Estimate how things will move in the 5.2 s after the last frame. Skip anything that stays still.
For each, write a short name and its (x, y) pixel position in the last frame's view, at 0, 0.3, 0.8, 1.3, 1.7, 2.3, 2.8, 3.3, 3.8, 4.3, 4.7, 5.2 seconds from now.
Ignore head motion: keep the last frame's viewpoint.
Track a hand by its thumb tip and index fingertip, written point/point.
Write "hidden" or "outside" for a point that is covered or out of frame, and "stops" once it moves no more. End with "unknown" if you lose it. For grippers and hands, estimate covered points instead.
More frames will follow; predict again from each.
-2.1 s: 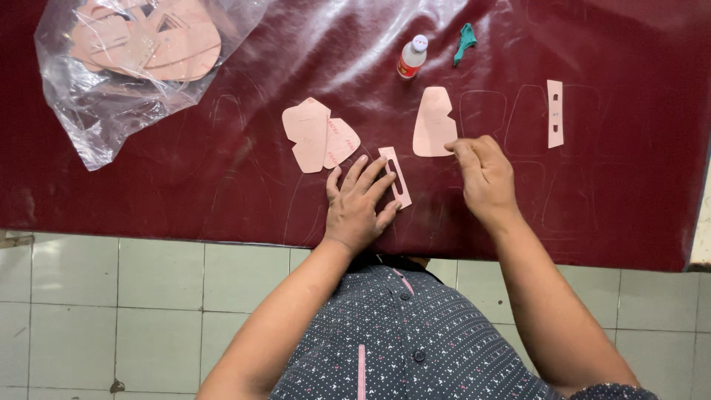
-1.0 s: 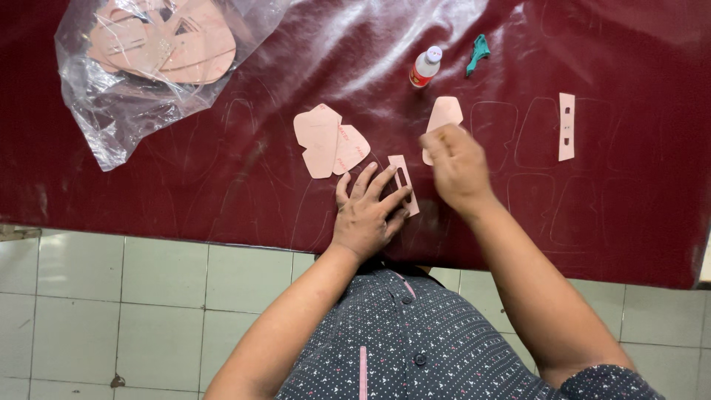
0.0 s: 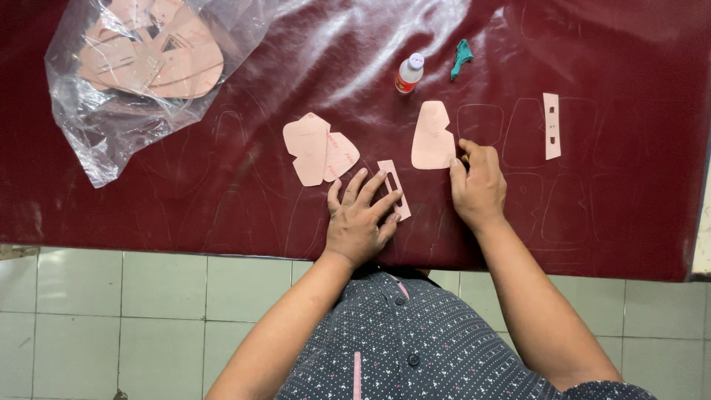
pink strip template with long slot: (394, 190) (381, 195) (378, 221) stops
thin tracing pen: (463, 159) (463, 158) (468, 195) hidden hidden hidden hidden hidden hidden hidden hidden (411, 155)
left hand: (396, 217)/(398, 195) (387, 217)/(383, 200) (413, 162)/(422, 134) (411, 166)/(416, 138) (410, 164)/(416, 139) (411, 165)/(417, 139) (410, 165)/(416, 139) (410, 167)/(415, 140) (410, 167)/(416, 140) (412, 167)/(417, 139) (423, 167)/(423, 151) (447, 204)/(454, 175)
right hand: (454, 162)/(463, 144) (460, 162)/(457, 146) (460, 193)/(466, 178) (445, 198)/(454, 176) (441, 199)/(448, 176) (444, 198)/(460, 174) (444, 199)/(456, 176) (443, 199)/(456, 176) (444, 199)/(449, 176) (443, 200)/(446, 175) (459, 172)/(459, 170) (410, 141)/(412, 142)

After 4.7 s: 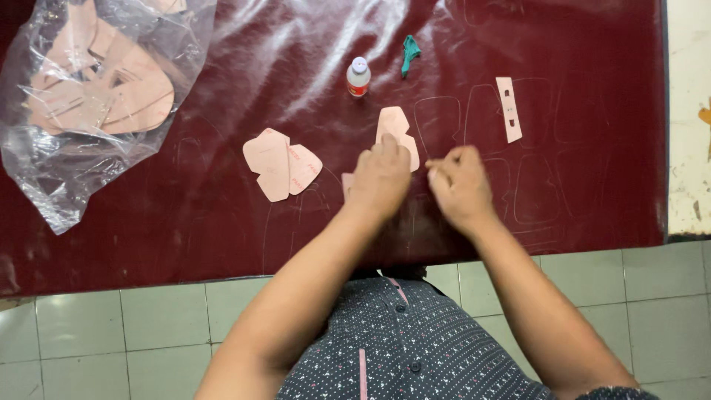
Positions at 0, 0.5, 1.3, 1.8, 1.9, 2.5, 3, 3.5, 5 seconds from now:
pink notched pattern template: (397, 136) (397, 139) (399, 137) (401, 139) (401, 139) (401, 141) (400, 142) (399, 141) (357, 151)
thin tracing pen: hidden (378, 156) (395, 105) (417, 127) (417, 128) (425, 151) (408, 176) hidden (402, 169)
left hand: (396, 166)/(394, 150) (426, 199)/(430, 169) (415, 170)/(402, 140) (404, 171)/(402, 165) (401, 168)/(401, 159) (381, 163)/(393, 155) (375, 159)/(393, 158) (380, 161)/(393, 155) (313, 106)/(289, 67)
right hand: (429, 166)/(429, 165) (374, 143)/(378, 144) (395, 101)/(399, 99) (419, 125)/(425, 122) (418, 128)/(423, 126) (429, 154)/(433, 151) (407, 179)/(412, 174) (406, 149)/(406, 149) (385, 171)/(394, 156)

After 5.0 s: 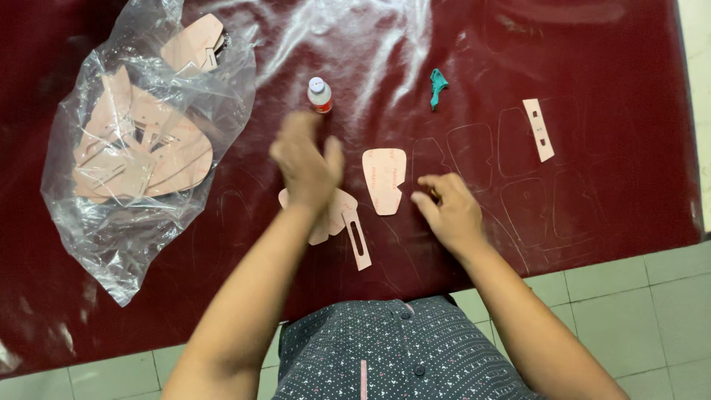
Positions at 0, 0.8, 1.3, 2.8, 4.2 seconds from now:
thin tracing pen: (431, 193) hidden hidden (377, 193) (416, 175)
left hand: (338, 142)/(314, 108) (375, 197)/(368, 171) (376, 199)/(367, 171) (412, 230)/(405, 218) (394, 199)/(392, 185)
right hand: (414, 197)/(422, 181) (409, 217)/(406, 190) (410, 230)/(407, 208) (376, 185)/(378, 183) (420, 177)/(424, 174)

